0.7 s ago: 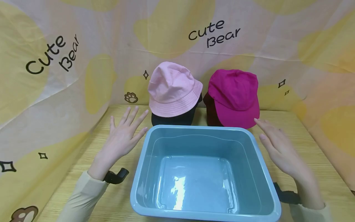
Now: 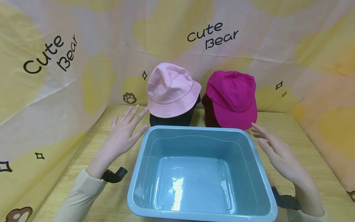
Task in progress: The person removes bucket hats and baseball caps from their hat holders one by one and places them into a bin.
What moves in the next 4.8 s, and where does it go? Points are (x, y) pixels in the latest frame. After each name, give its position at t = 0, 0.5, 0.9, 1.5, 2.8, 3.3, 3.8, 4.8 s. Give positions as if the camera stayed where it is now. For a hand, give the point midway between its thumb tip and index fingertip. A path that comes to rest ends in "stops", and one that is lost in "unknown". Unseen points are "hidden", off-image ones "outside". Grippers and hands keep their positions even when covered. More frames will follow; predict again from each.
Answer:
left hand: (145, 118) (147, 115) (148, 113) (150, 110) (158, 98) (162, 91) (164, 85) (168, 72)
right hand: (253, 133) (252, 135) (253, 138) (252, 142) stops

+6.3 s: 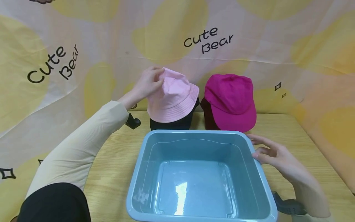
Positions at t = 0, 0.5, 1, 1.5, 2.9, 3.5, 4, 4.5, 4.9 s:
light pink bucket hat: (172, 97) (171, 98) (170, 97) (169, 97) (169, 96) (170, 99) (175, 111) (184, 124) (187, 138)
left hand: (162, 74) (158, 74) (160, 72) (159, 70) (160, 64) (160, 63) (168, 72) (178, 81) (184, 94)

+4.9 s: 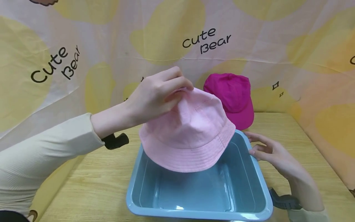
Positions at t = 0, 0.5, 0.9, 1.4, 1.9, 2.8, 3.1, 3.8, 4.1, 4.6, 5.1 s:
light pink bucket hat: (187, 131) (193, 141) (194, 149) (202, 163) (209, 168) (205, 174) (205, 173) (200, 175) (199, 175) (199, 177) (197, 179)
left hand: (184, 91) (191, 103) (195, 114) (201, 136) (204, 151) (206, 146) (208, 145) (197, 149) (199, 150) (204, 153) (203, 158)

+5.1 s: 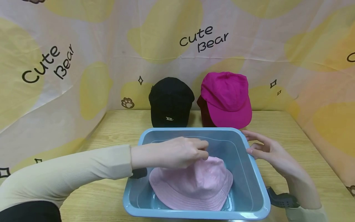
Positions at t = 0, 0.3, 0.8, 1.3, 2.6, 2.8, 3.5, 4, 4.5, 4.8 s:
left hand: (199, 160) (199, 165) (195, 169) (189, 173) (190, 160) (189, 157) (181, 146) (174, 136) (169, 119) (166, 108)

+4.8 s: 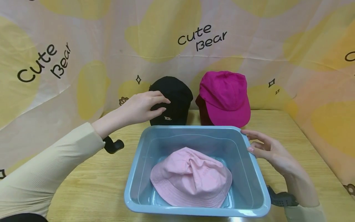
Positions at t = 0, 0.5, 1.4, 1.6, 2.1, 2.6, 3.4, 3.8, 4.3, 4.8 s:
left hand: (165, 108) (167, 100) (167, 92) (167, 92) (167, 92) (168, 93) (167, 94) (167, 94) (166, 91) (164, 85)

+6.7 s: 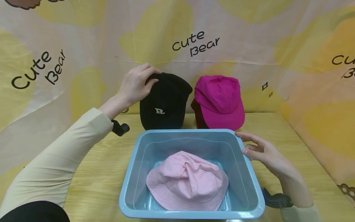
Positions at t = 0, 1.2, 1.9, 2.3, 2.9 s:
black baseball cap: (164, 101) (163, 101) (166, 100) (164, 96) (153, 107)
left hand: (157, 76) (155, 75) (149, 72) (147, 66) (135, 64)

